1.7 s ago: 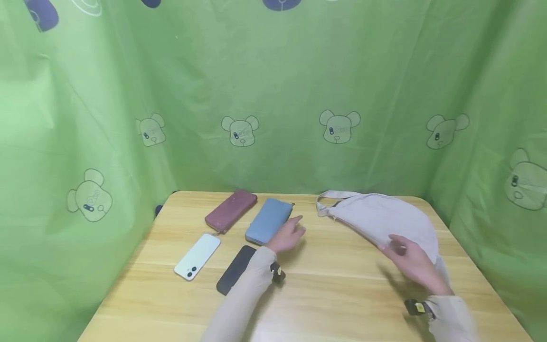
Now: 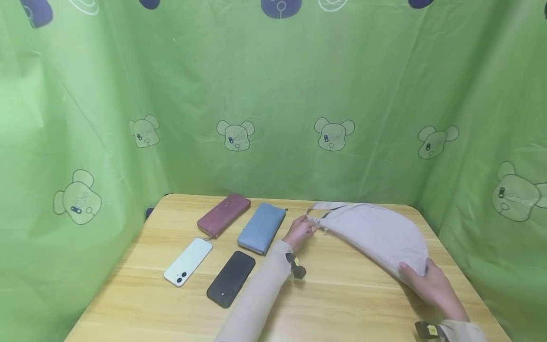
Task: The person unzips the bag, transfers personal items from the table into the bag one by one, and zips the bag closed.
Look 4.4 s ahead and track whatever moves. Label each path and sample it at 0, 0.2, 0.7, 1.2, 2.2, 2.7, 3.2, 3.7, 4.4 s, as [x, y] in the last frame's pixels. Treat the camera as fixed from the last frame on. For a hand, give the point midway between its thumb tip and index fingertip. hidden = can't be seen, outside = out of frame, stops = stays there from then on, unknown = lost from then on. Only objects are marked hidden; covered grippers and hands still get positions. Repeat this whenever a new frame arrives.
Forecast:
pale lilac crescent bag: [381, 236] [380, 236] [377, 239] [372, 241] [351, 236] [340, 231] [340, 231] [337, 228] [344, 230]
left hand: [324, 218] [327, 221] [329, 225] [328, 236] [310, 243] [303, 249] stops
right hand: [428, 257] [429, 258] [431, 259] [428, 256] [408, 245] [395, 237] [394, 218] [351, 219] [319, 251]

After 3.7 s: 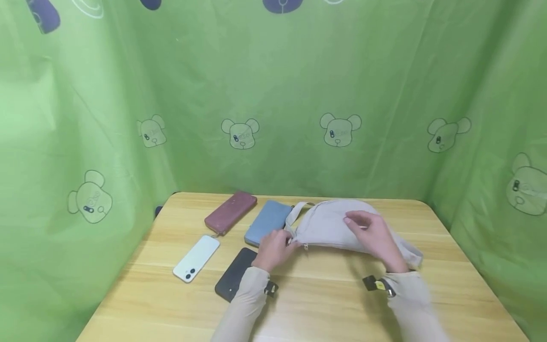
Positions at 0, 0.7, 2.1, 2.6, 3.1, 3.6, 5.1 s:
right hand: [358, 216] [325, 248] stops

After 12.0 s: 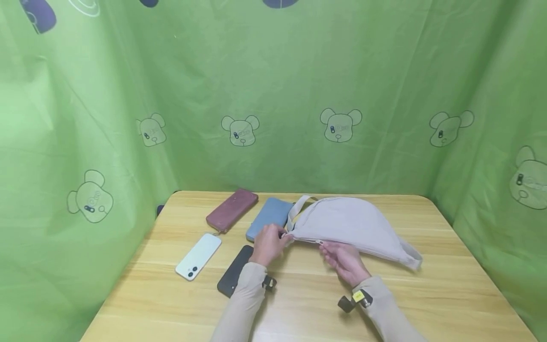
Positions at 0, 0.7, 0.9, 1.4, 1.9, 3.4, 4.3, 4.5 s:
right hand: [334, 242] [337, 242] [337, 242] [341, 243] [345, 242] [352, 243] stops

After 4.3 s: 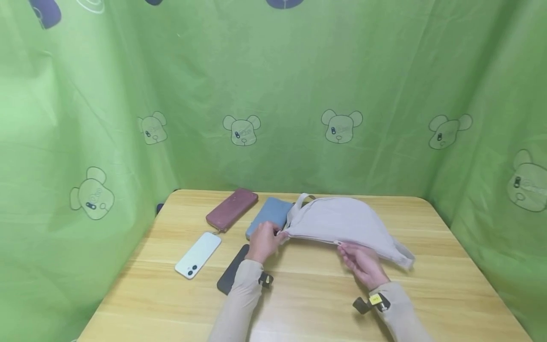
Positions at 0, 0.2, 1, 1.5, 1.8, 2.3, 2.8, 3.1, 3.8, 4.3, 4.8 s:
right hand: [353, 244] [354, 244] [355, 244] [360, 244] [361, 244] [361, 243] [364, 244] [366, 243] [369, 243] [373, 242] [375, 241]

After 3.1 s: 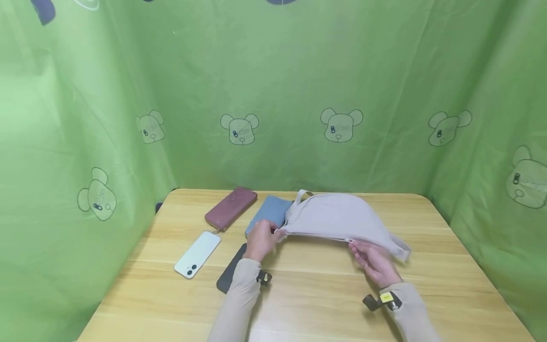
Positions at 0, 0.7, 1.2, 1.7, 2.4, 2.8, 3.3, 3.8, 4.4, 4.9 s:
right hand: [365, 241] [368, 241] [373, 240] [375, 239] [381, 238] [384, 238] [387, 237] [389, 237] [394, 236] [401, 236]

